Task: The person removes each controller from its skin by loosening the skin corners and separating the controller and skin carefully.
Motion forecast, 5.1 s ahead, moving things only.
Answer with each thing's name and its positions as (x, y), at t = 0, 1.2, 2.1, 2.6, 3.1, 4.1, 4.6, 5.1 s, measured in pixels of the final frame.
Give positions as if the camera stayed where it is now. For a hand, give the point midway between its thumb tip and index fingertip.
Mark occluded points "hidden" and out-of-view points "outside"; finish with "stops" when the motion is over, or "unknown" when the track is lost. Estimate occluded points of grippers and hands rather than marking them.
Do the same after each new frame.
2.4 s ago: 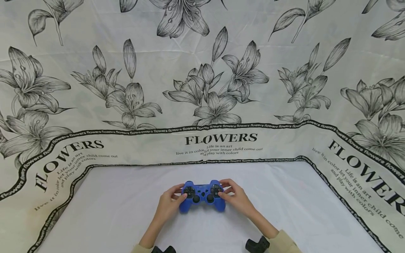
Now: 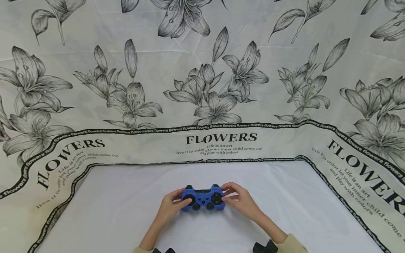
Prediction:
right hand: (227, 192) (220, 189) (214, 192) (214, 194) (216, 195) stops

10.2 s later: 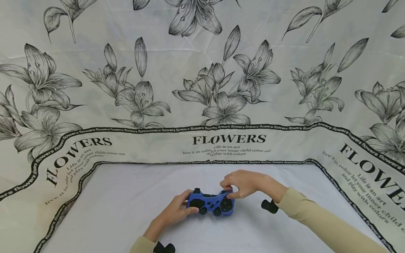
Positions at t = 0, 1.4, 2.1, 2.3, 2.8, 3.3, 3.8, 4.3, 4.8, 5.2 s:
right hand: (236, 193) (238, 200) (239, 205) (240, 206) (240, 209) (242, 211) (241, 209) (240, 208) (244, 194) (240, 192)

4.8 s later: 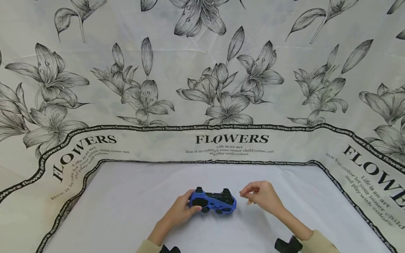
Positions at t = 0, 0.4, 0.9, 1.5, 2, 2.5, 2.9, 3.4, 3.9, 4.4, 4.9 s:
left hand: (207, 197) (208, 199) (204, 196) (201, 193) (215, 195) (219, 195) (217, 194) (215, 198) (216, 199) (215, 200) (217, 202)
right hand: (246, 194) (242, 192) (234, 191) (234, 191) (234, 191) stops

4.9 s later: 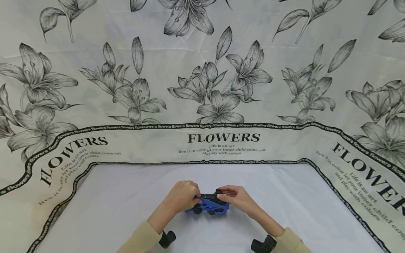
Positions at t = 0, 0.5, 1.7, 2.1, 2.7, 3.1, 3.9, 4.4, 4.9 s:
left hand: (208, 199) (209, 199) (208, 201) (208, 202) (210, 208) (210, 207) (207, 204) (206, 199) (203, 196)
right hand: (224, 191) (224, 192) (223, 194) (221, 192) (222, 197) stops

